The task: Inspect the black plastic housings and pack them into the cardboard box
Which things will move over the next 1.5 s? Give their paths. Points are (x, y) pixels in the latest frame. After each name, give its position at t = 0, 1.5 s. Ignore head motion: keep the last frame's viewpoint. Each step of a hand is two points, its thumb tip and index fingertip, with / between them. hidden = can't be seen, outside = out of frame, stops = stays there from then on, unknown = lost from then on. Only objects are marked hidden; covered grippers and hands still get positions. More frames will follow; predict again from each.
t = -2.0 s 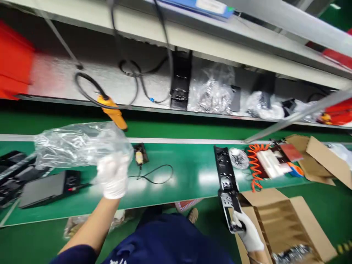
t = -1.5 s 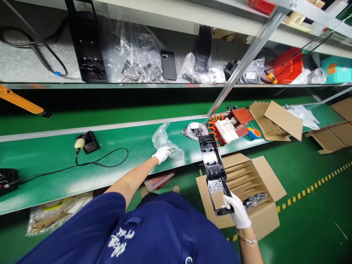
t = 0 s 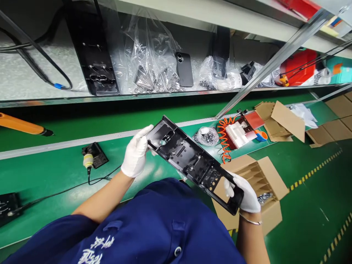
long black plastic housing: (194, 163) (228, 146)
left hand: (145, 136)/(153, 128) (196, 130)/(185, 127)
right hand: (232, 178)/(221, 172) (268, 155)/(252, 157)

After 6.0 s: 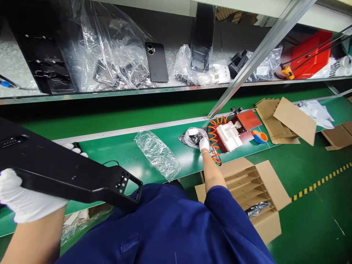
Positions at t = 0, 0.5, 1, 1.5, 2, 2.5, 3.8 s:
long black plastic housing: hidden hidden (76, 166) (118, 162) (109, 162) (112, 162) (120, 146)
small black plastic button: hidden hidden hidden (86, 114) (83, 112) (79, 111) (98, 109)

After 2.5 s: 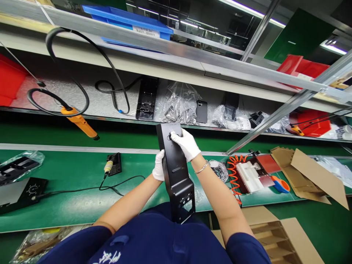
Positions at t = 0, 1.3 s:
long black plastic housing: (177, 172) (175, 162)
left hand: (166, 148)/(174, 147) (163, 146)/(180, 143)
right hand: (170, 133)/(170, 131) (188, 195)/(187, 193)

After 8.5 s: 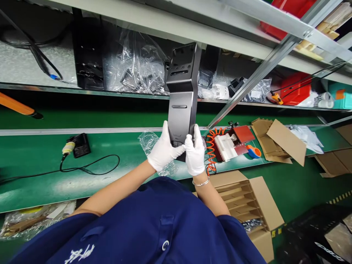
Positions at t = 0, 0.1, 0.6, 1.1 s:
long black plastic housing: (182, 103) (185, 99) (190, 93) (189, 96)
left hand: (187, 143)/(168, 118) (188, 140)/(174, 118) (178, 134)/(180, 123) (188, 139)/(179, 120)

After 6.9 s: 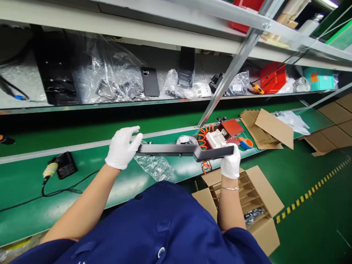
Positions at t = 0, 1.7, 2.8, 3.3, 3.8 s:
long black plastic housing: (181, 150) (121, 165) (221, 213) (206, 203) (195, 198)
long clear plastic bag: (155, 165) (155, 165) (150, 164) (157, 167) (160, 170)
left hand: (144, 136)/(143, 131) (78, 141)/(82, 146) (178, 176)/(172, 167) (173, 169)/(173, 171) (177, 178)/(176, 182)

